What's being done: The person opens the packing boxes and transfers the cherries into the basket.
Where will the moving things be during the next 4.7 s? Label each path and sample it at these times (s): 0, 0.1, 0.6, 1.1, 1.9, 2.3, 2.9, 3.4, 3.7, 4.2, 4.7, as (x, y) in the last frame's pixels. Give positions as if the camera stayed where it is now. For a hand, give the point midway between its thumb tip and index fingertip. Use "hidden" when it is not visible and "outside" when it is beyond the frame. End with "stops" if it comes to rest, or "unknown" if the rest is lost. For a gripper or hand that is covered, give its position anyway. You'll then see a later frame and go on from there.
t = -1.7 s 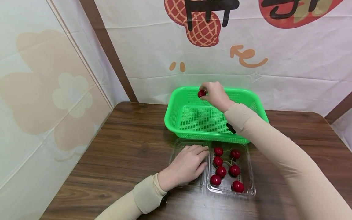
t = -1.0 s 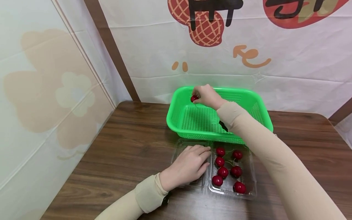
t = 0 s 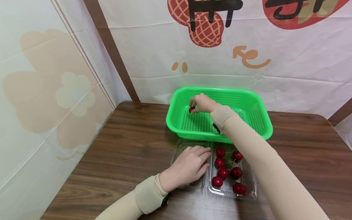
red cherry: (192, 109) (192, 111) (189, 114) (187, 116) stops
right hand: (183, 110) (184, 112) (181, 115) (180, 116) (180, 117) (179, 116) (182, 111) (184, 110) (187, 109) (191, 110) (199, 111)

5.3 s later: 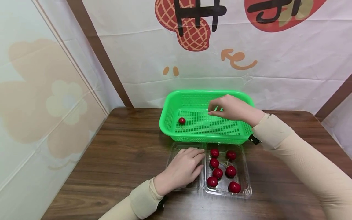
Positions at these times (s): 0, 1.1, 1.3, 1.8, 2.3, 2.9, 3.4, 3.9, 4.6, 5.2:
right hand: (202, 116) (215, 134) (217, 139) (218, 153) (220, 164) (223, 172) (222, 174) (221, 174) (221, 172) (222, 169)

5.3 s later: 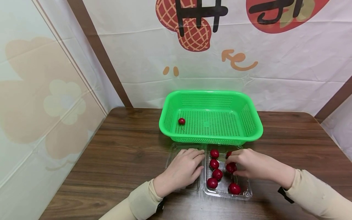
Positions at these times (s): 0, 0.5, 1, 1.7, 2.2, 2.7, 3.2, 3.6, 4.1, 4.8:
red cherry: (231, 167) (234, 164) (236, 160) (240, 154) (239, 147) (236, 141) (230, 133) (225, 128) (218, 124) (212, 120)
right hand: (222, 169) (225, 166) (227, 162) (231, 157) (230, 150) (227, 144) (222, 137) (216, 131) (210, 128) (205, 124)

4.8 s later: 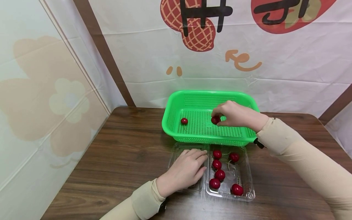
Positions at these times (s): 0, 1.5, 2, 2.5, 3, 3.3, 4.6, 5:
red cherry: (216, 120) (202, 115) (198, 115) (197, 114) (195, 115) (194, 116) (192, 121) (192, 120)
right hand: (208, 124) (194, 119) (190, 119) (189, 117) (187, 117) (186, 118) (184, 121) (183, 122)

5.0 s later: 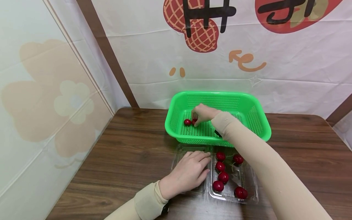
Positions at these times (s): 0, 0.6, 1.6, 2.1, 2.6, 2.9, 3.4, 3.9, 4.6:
right hand: (186, 123) (185, 122) (191, 116) (196, 115) (200, 116) (204, 117) (211, 119) (217, 126) (222, 138)

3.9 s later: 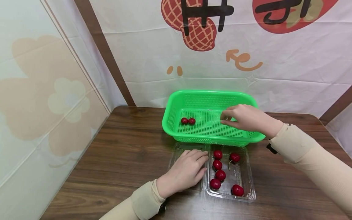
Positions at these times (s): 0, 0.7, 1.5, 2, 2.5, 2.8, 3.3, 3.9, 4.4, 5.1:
red cherry: (238, 190) (238, 190) (238, 190) (238, 190) (238, 190) (238, 190) (237, 190) (237, 190) (237, 184) (236, 181)
right hand: (214, 125) (219, 137) (223, 151) (224, 164) (226, 175) (227, 183) (228, 188) (228, 190) (229, 186) (226, 184)

